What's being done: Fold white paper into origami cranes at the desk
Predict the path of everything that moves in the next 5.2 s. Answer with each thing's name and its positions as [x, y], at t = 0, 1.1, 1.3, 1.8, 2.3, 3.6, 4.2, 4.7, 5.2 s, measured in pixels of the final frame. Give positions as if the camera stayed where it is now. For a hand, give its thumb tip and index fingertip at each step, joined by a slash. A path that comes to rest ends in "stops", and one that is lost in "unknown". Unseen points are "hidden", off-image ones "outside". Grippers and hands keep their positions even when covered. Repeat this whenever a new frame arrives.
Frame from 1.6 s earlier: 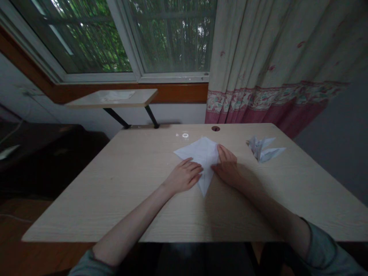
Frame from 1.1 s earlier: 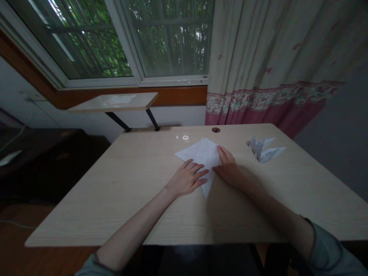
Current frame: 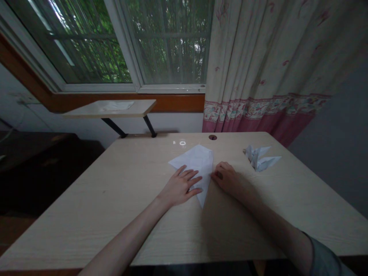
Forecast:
left hand: [202, 191]/[203, 180] [198, 186]/[204, 180] stops
right hand: [213, 173]/[215, 177] [214, 175]/[216, 178] [214, 176]/[215, 179] [212, 179]/[215, 182] [213, 183]/[213, 185] [207, 200]/[214, 197] [205, 202]/[213, 198] [215, 176]/[210, 175] [217, 174]/[209, 166]

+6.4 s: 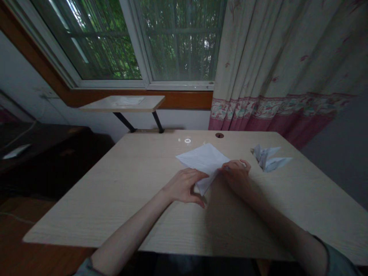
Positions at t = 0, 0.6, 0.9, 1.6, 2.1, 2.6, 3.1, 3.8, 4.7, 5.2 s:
left hand: [208, 206]/[209, 178] [200, 174]/[199, 164] [194, 169]/[193, 158] [196, 172]/[204, 167] [202, 176]/[204, 169] [203, 180]/[205, 169] [202, 178]/[204, 168] [201, 176]/[203, 169] [201, 176]/[203, 176] [197, 171]/[200, 169]
right hand: [223, 166]/[222, 170] [221, 169]/[220, 174] [218, 172]/[219, 178] [217, 177]/[212, 176] [218, 175]/[212, 169] [218, 177]/[209, 171] [217, 180]/[210, 176] [216, 181]/[210, 176] stops

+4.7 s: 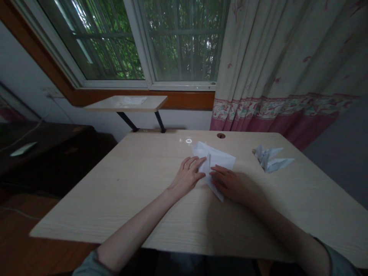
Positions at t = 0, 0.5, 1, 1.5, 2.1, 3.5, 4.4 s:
left hand: [202, 176]/[205, 176] [198, 171]/[201, 169] [198, 172]/[198, 168] [198, 172]/[199, 169] [201, 177]/[200, 171] [208, 197]/[206, 177] [210, 194]/[207, 171]

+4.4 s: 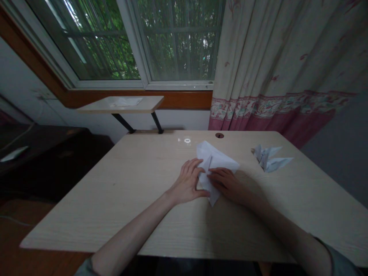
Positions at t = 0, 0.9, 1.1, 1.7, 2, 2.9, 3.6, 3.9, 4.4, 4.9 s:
white folded origami paper: [212, 164] [211, 164] [210, 164] [209, 164] [209, 164] [208, 161] [208, 160] [208, 159] stops
left hand: [210, 196]/[206, 172] [200, 174]/[205, 163] [200, 175]/[204, 164] [209, 198]/[218, 191] [213, 207]/[222, 193] [207, 183]/[207, 173] [204, 181]/[201, 178] [201, 177]/[201, 178] [193, 171]/[196, 172] [195, 171]/[197, 172]
right hand: [214, 183]/[206, 177] [214, 181]/[208, 174] [217, 179]/[209, 175] [222, 174]/[214, 168] [222, 174]/[214, 168] [222, 173]/[215, 168] [219, 176]/[213, 173] [217, 179]/[214, 173] [217, 180]/[214, 170] [224, 170]/[227, 156]

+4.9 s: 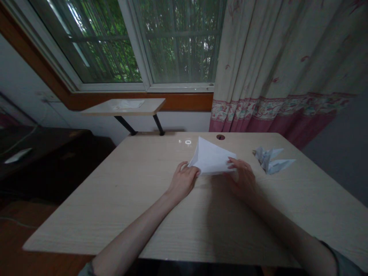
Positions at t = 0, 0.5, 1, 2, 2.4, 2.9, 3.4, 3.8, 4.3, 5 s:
left hand: [197, 173]/[199, 174] [201, 175]/[202, 177] [203, 177]/[204, 178] [201, 178]/[205, 173] [201, 179]/[206, 174] [202, 180]/[206, 176] [201, 180]/[206, 177] [199, 181]/[205, 178] [198, 181]/[207, 179] [202, 181]/[205, 176]
right hand: [225, 172]/[229, 158] [225, 173]/[225, 163] [224, 174]/[219, 174] [219, 174]/[214, 168] [222, 171]/[222, 160] [229, 164]/[224, 153] [227, 165]/[227, 165] [229, 163]/[229, 164] [235, 158]/[234, 162] [225, 170]/[220, 161]

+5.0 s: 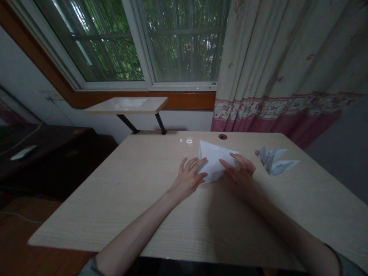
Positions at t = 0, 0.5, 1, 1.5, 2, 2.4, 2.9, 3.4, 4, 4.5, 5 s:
white folded origami paper: [214, 162] [214, 162] [212, 163] [210, 165] [209, 167] [208, 168] [207, 168] stops
left hand: [203, 180]/[207, 175] [203, 180]/[205, 172] [208, 184]/[203, 179] [211, 190]/[205, 186] [208, 187]/[207, 190] [205, 187]/[214, 181] [206, 188]/[215, 182] [206, 187]/[212, 181] [206, 184]/[212, 179] stops
right hand: [227, 170]/[222, 161] [225, 172]/[220, 165] [221, 175]/[217, 170] [222, 174]/[217, 167] [221, 176]/[217, 167] [221, 176]/[217, 163] [221, 173]/[221, 160] [224, 172]/[224, 174] [224, 172]/[223, 174] [223, 173]/[223, 176] [222, 181]/[223, 183]

